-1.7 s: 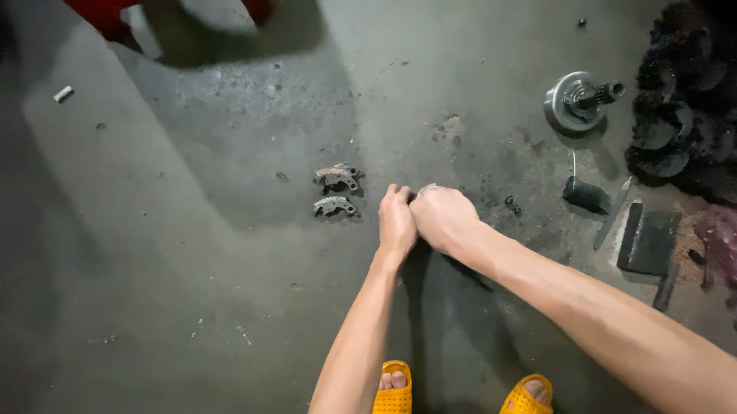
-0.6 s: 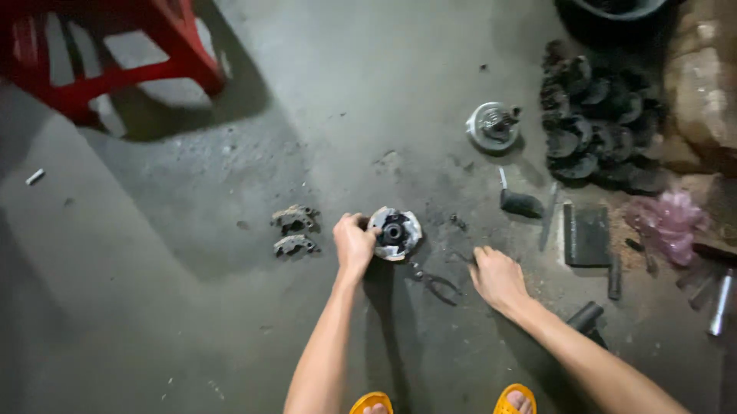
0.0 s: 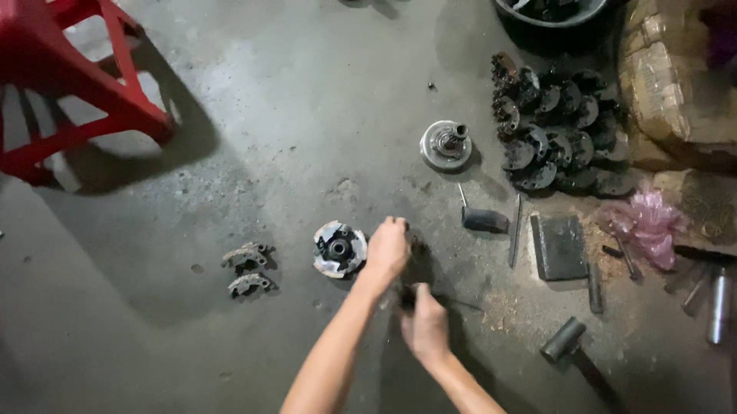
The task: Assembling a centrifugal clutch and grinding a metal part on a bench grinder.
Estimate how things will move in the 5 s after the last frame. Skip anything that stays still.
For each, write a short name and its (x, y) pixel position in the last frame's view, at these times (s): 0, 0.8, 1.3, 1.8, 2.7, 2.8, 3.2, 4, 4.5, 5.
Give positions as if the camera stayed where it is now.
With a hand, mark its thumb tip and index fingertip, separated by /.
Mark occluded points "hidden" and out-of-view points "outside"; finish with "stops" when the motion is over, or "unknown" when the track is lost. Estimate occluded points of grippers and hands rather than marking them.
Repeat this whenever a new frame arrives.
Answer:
round centrifugal clutch assembly: (340, 250) (340, 250) (340, 250) (340, 250) (340, 250) (340, 250) (340, 250) (340, 250) (340, 250) (344, 219)
black-handled pliers: (408, 297) (402, 264) (387, 260) (387, 261) (387, 258) (391, 257) (399, 241) (396, 245) (390, 242) (384, 248)
left hand: (397, 240)/(400, 225) (372, 241)/(366, 230) (376, 263)/(373, 247) (378, 264)/(376, 248) (381, 258)/(377, 242) (373, 245)/(368, 232) (375, 246)/(371, 242) (373, 254)/(368, 251) (355, 256)/(357, 250) (353, 251)/(353, 246)
right hand: (403, 307)/(404, 291) (411, 265)/(408, 280) (391, 268)/(403, 280) (396, 270)/(406, 283) (383, 273)/(399, 288) (388, 271)/(399, 287) (378, 252)/(382, 248) (379, 257)/(382, 255) (376, 248)/(377, 250) (376, 261)/(374, 268)

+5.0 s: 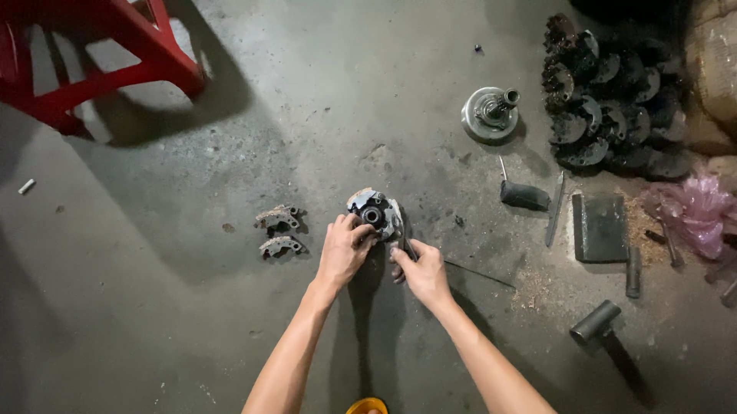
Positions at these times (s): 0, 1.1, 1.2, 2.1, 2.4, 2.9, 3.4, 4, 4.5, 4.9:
round centrifugal clutch assembly: (373, 215) (368, 216) (367, 214) (390, 221) (390, 222) (390, 222) (390, 222) (390, 222) (389, 224) (379, 221)
black-handled pliers: (405, 239) (472, 192) (479, 202) (443, 228) (411, 259) (411, 254) (409, 257) (424, 213) (432, 252) (430, 243)
left hand: (373, 240)/(373, 235) (371, 242)/(369, 240) (368, 240)/(367, 237) (389, 228)/(385, 217) (390, 244)/(391, 232) (398, 254)/(397, 242) (397, 256)/(397, 242) (362, 259)/(359, 255) (389, 229)/(389, 227) (387, 241)/(386, 240)
right hand: (396, 251)/(394, 258) (460, 198)/(459, 200) (461, 214)/(468, 212) (432, 229)/(429, 243) (414, 267)/(417, 280) (406, 264)/(421, 281) (404, 270)/(419, 284) (418, 225)/(414, 219) (429, 252)/(415, 259) (425, 253)/(415, 264)

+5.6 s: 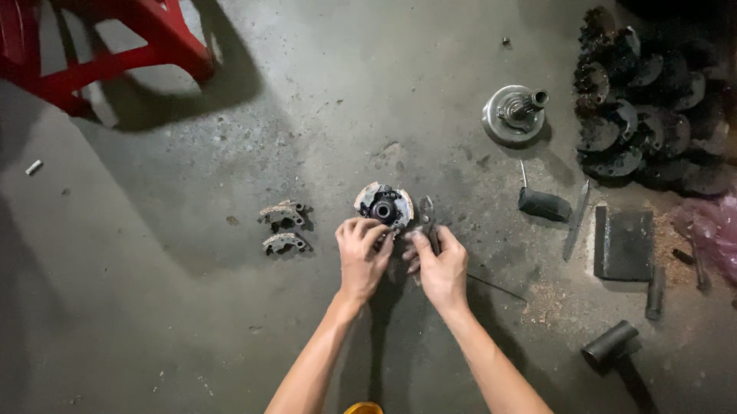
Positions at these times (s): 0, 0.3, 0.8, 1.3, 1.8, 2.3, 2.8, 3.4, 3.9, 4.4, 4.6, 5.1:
round centrifugal clutch assembly: (383, 209) (379, 207) (381, 206) (385, 200) (391, 200) (387, 203) (398, 239) (409, 253) (411, 250) (399, 243) (396, 246) (411, 264)
black-handled pliers: (431, 225) (417, 221) (420, 222) (427, 225) (414, 222) (480, 210) (472, 237) stops
thin metal hook rod: (495, 286) (495, 286) (495, 286) (495, 286) (495, 286) (495, 286) (401, 242) (381, 257) (367, 270) hidden hidden hidden
left hand: (392, 234)/(391, 233) (399, 243)/(402, 238) (384, 231)/(384, 227) (390, 221)/(390, 217) (399, 225)/(396, 219) (368, 223)/(370, 203) (401, 271)/(381, 209) (402, 265)/(383, 234) (396, 257)/(383, 241) (390, 252)/(382, 243) (383, 245)/(383, 244) (386, 242)/(386, 240)
right hand: (418, 232)/(413, 236) (405, 233)/(406, 234) (417, 228)/(413, 237) (418, 235)/(412, 239) (411, 237)/(408, 229) (466, 253)/(479, 236) (450, 258)/(449, 249) (432, 257)/(437, 257) (421, 274)/(414, 270) (404, 259)/(408, 261) (397, 253)/(403, 259) (380, 240)/(391, 248)

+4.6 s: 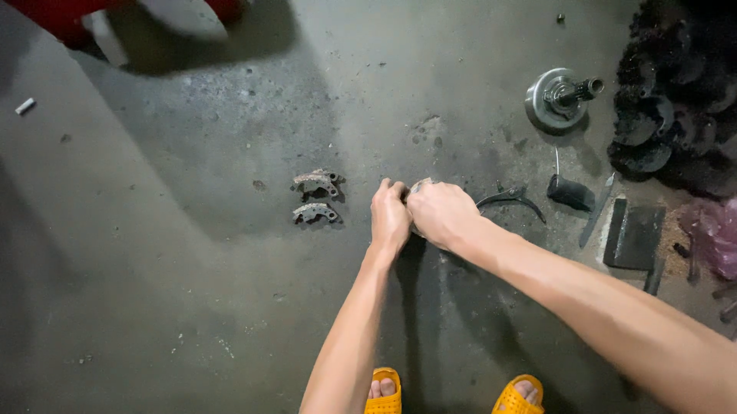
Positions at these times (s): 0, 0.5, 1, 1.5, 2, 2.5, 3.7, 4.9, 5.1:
round centrifugal clutch assembly: (419, 202) (429, 224) (423, 219) (426, 201) (437, 213) (439, 218) (444, 215) (432, 216) (431, 207)
thin metal hook rod: hidden hidden (449, 190) (454, 208) (438, 205) (441, 215) (434, 219) hidden hidden
left hand: (408, 198)/(408, 198) (411, 197)/(410, 195) (414, 221)/(396, 201) (399, 222)/(406, 167) (427, 221)/(416, 193) (427, 219)/(421, 196) (427, 219)/(423, 198) (424, 207)/(418, 196) (418, 204)/(408, 194)
right hand: (423, 208)/(426, 215) (408, 192)/(416, 203) (467, 197)/(470, 200) (473, 217)/(481, 221) (445, 207)/(457, 209) (461, 225)/(458, 225) (446, 241)/(439, 238) (424, 170)/(429, 177) (469, 223)/(477, 218)

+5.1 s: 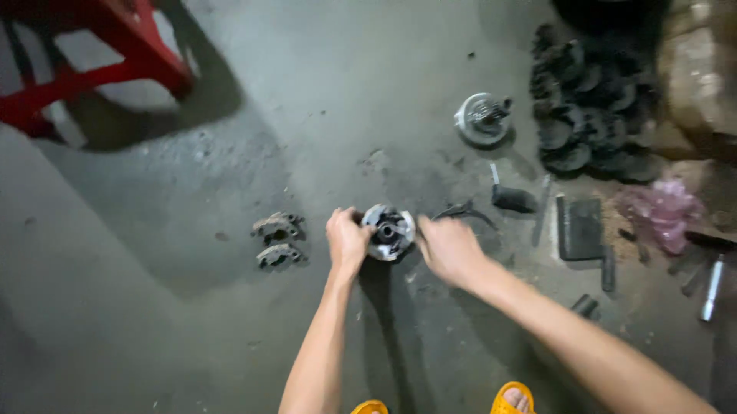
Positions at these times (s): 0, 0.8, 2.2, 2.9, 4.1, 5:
round centrifugal clutch assembly: (388, 232) (382, 233) (375, 235) (368, 245) (368, 242) (369, 215)
black-handled pliers: (463, 213) (463, 218) (409, 230) (393, 242) (389, 259) (452, 215)
pick tool with thick black handle: (514, 198) (514, 198) (514, 198) (514, 198) (514, 198) (496, 259)
left hand: (375, 232)/(364, 224) (403, 255)/(356, 214) (392, 260)/(356, 212) (360, 261)/(370, 231) (380, 265)/(349, 226) (375, 242)/(372, 190)
right hand: (422, 241)/(430, 235) (457, 223)/(466, 217) (405, 200)/(402, 215) (399, 217)/(391, 210) (390, 243)/(385, 246) (470, 259)/(470, 239)

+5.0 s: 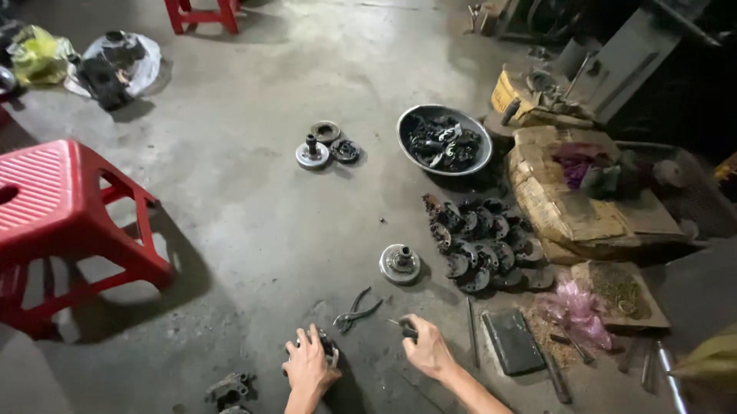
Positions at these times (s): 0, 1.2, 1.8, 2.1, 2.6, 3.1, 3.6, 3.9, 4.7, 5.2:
round centrifugal clutch assembly: (319, 350) (316, 344) (323, 380) (321, 391) outside (319, 393) (322, 375) (340, 323) (378, 297) (378, 297)
pick tool with thick black handle: (408, 329) (355, 337) (340, 357) (342, 368) (358, 382) (381, 368) outside stops
silver clutch drum with shaft: (400, 263) (400, 263) (400, 263) (400, 263) (400, 263) (400, 263) (400, 263) (396, 290) (402, 298) (402, 298)
left hand: (336, 373)/(311, 326) (350, 377)/(305, 330) (354, 402)/(314, 341) outside/(316, 346) outside/(343, 374) outside/(319, 357) outside/(315, 354) (349, 353)/(334, 299) outside outside
right hand: (411, 340)/(403, 323) (372, 348)/(359, 336) (361, 359)/(358, 361) (364, 372)/(348, 356) (370, 393)/(386, 390) (385, 375)/(382, 351) (401, 285)/(432, 257) (401, 287)/(408, 278) (430, 295)/(432, 270) outside

